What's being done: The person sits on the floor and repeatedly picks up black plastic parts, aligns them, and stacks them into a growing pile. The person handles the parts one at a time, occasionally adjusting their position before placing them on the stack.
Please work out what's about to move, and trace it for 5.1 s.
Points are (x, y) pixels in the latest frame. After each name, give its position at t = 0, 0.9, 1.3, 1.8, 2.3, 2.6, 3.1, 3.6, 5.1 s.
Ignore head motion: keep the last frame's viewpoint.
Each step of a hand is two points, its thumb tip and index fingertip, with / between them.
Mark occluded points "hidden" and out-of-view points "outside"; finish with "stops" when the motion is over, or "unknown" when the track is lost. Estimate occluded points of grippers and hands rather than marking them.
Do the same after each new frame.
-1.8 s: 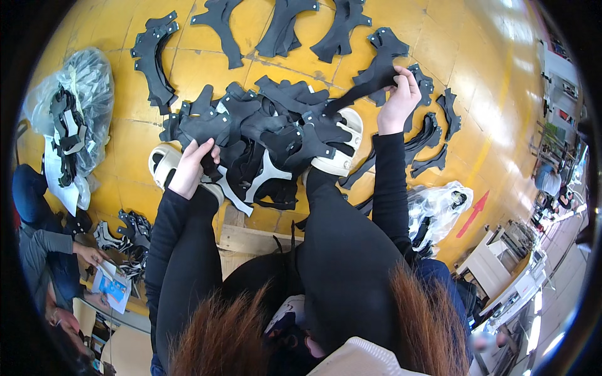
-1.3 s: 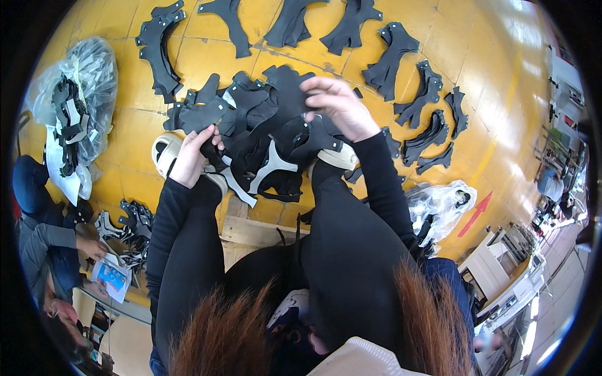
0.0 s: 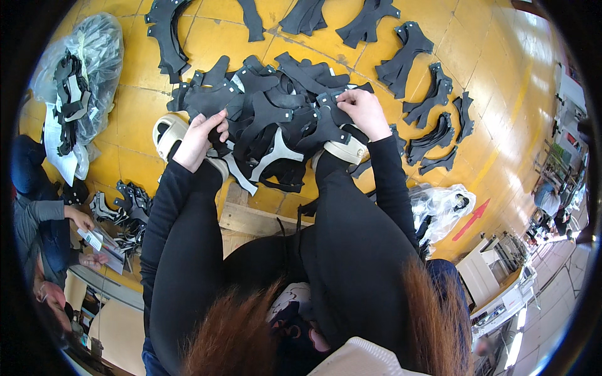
black Y-shaped piece with white sticker: (214, 102) (216, 103) (214, 101) (180, 122) (133, 143) (155, 140) (176, 136) (186, 140) (191, 138)
small black Y-shaped piece: (327, 118) (306, 127) (290, 109) (434, 73) (465, 123) (463, 117) stops
long black forked piece: hidden hidden hidden hidden hidden hidden (310, 116) (379, 128) (372, 79)
left hand: (223, 111)/(226, 117) (230, 117)/(233, 121) (222, 117)/(227, 118) (193, 133)/(195, 135) (146, 157)/(150, 159) (166, 157)/(170, 159) (187, 154)/(191, 158) (195, 160)/(198, 164) (204, 156)/(201, 168)
right hand: (341, 105)/(342, 99) (319, 117)/(324, 114) (306, 120)/(312, 117) (436, 86)/(446, 75) (462, 145)/(466, 144) (465, 135)/(472, 138) (318, 112)/(326, 99) (401, 139)/(403, 133) (351, 120)/(358, 99)

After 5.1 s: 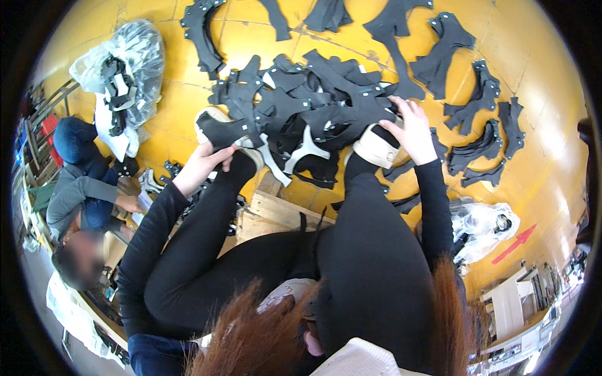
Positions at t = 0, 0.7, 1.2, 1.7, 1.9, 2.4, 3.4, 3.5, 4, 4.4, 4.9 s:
black Y-shaped piece with white sticker: (222, 131) (223, 130) (223, 140) (236, 133) (237, 130) (235, 131) (227, 131) (227, 127) (230, 130) (240, 165) (240, 133)
long black forked piece: (397, 55) (397, 55) (397, 55) (397, 55) (397, 55) (397, 55) (404, 80) (385, 88) (351, 126) (359, 121) (357, 116)
black three-pronged piece: hidden hidden (244, 138) (268, 144) (269, 144) (264, 145) (252, 136) (254, 132) (255, 135) hidden hidden
narrow black curved piece: hidden (369, 110) (364, 120) (330, 181) (349, 135) (352, 136) (352, 136) (352, 136) hidden hidden hidden
left hand: (233, 148)/(231, 157) (232, 148)/(236, 152) (230, 158)/(226, 164) (244, 155)/(246, 152) (246, 153)/(249, 148) (247, 169)/(247, 149) (240, 155)/(236, 159) (241, 152)/(236, 156) (242, 152)/(237, 157) (237, 189)/(232, 180) (233, 151)/(223, 150)
right hand: (386, 120)/(394, 98) (385, 121)/(389, 101) (379, 122)/(382, 114) (354, 177)/(353, 172) (363, 144)/(361, 136) (413, 116)/(414, 108) (396, 113)/(395, 98) (394, 119)/(389, 108) (365, 135)/(368, 136) (374, 121)/(375, 120) (373, 117)/(375, 116)

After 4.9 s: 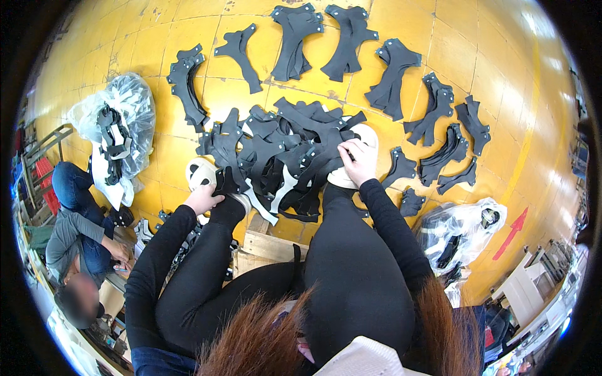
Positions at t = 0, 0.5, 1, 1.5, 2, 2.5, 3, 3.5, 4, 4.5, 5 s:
black Y-shaped piece with white sticker: (227, 180) (222, 180) (198, 171) (185, 173) (183, 173) (181, 172) (182, 172) (184, 176) (187, 171) stops
long black forked piece: (326, 150) (330, 148) (336, 153) (341, 151) hidden hidden hidden hidden hidden hidden hidden
black Y-shaped piece with white underside: hidden hidden hidden (209, 143) (209, 143) (213, 140) (222, 136) (205, 175) (423, 75) (482, 129) (479, 129)
left hand: (222, 197)/(213, 197) (216, 193)/(210, 191) (211, 184)/(205, 188) (208, 170)/(208, 182) (207, 169)/(210, 183) (207, 174)/(210, 184) (208, 174)/(211, 185) (209, 178)/(212, 185) (206, 173)/(203, 191) (197, 171)/(200, 187) (196, 172)/(199, 186)
right hand: (341, 149)/(342, 147) (345, 145)/(342, 139) (352, 144)/(348, 140) (355, 145)/(355, 133) (283, 106)/(268, 104) (217, 152)/(215, 147) (218, 133)/(220, 129) (231, 182)/(212, 185) (435, 117)/(445, 92) (507, 159)/(500, 146) (505, 159)/(500, 155)

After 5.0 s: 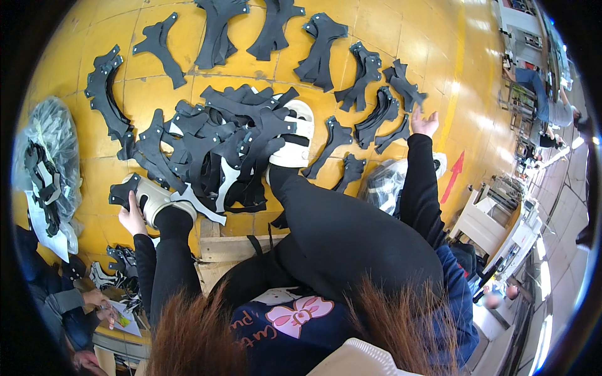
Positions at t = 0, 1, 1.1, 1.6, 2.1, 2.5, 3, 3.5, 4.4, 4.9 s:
black Y-shaped piece with white sticker: (124, 192) (147, 203) stops
black forked flat piece: hidden hidden hidden hidden hidden hidden (191, 147) (164, 142) (226, 23) (208, 35)
long black curved forked piece: hidden (127, 148) (127, 148) (130, 147) (131, 142) (132, 143) (132, 144) (117, 156) (135, 150) (140, 156)
left hand: (130, 192)/(137, 207) (158, 217)/(137, 205) (140, 205)/(123, 197) (155, 146)/(147, 132) (136, 150)/(124, 145) (164, 152)/(151, 135) (160, 158)/(151, 138) (165, 151)/(160, 139) (130, 160)/(115, 152) (139, 165)/(126, 159)
right hand: (438, 112)/(431, 109) (325, 42)/(318, 33) (312, 49)/(303, 39) (237, 95)/(231, 92) (245, 116)/(238, 114) (250, 121)/(243, 117) (215, 146)/(204, 140) (178, 144)/(163, 127) (247, 5)/(246, 4) (223, 73)/(214, 65)

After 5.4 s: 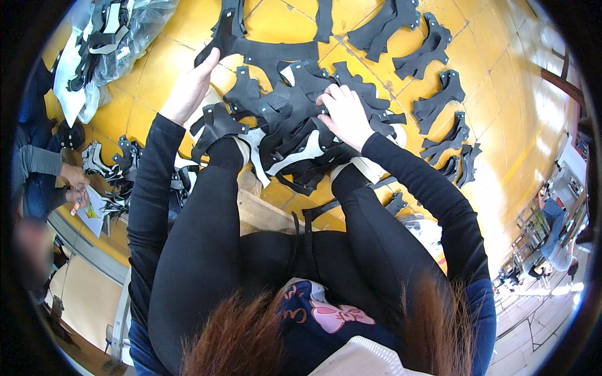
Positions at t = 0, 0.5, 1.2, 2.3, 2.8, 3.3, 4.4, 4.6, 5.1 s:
long black curved forked piece: (240, 47) (216, 51) (225, 54) (223, 60) (255, 82) (256, 84) (270, 101) (270, 99) (219, 131)
slim black Y-shaped piece: hidden hidden hidden hidden (294, 113) (316, 111) (404, 97) (432, 116) hidden
left hand: (213, 52)/(227, 46) (212, 59)/(218, 44) (234, 61)/(244, 63) (233, 63)/(244, 67) (262, 120)/(282, 88) (276, 108)/(280, 107) (275, 116)/(271, 130) (275, 114)/(267, 129) (220, 150)/(210, 157)
right hand: (322, 117)/(322, 107) (319, 117)/(316, 102) (313, 86)/(314, 67) (332, 88)/(330, 79) (305, 113)/(302, 108) (326, 111)/(329, 92) (416, 106)/(417, 96) (437, 128)/(439, 121) (389, 157)/(383, 158)

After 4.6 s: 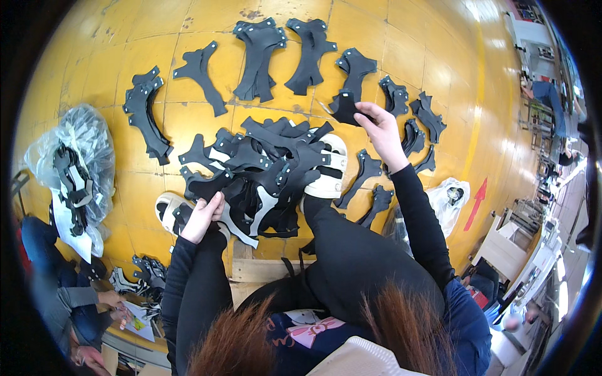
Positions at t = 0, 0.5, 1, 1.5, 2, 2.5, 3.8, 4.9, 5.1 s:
long black curved forked piece: (208, 185) (194, 224) (171, 209) (167, 198) hidden hidden (155, 205) (165, 224) (164, 224)
black curved strap-like piece: hidden (329, 193) (307, 180) (301, 173) (299, 170) (299, 170) (342, 183) (303, 161) (301, 165)
left hand: (220, 193)/(222, 206) (203, 237)/(198, 246) (181, 212)/(181, 220) (178, 195)/(178, 208) (171, 192)/(172, 204) (171, 187)/(172, 198) (169, 203)/(172, 211) (176, 222)/(184, 228) (175, 222)/(183, 228)
right hand: (355, 116)/(354, 107) (337, 167)/(334, 171) (309, 175)/(315, 179) (307, 170)/(310, 171) (307, 167)/(310, 168) (308, 167)/(310, 168) (355, 175)/(354, 171) (322, 145)/(319, 141) (314, 152)/(314, 148)

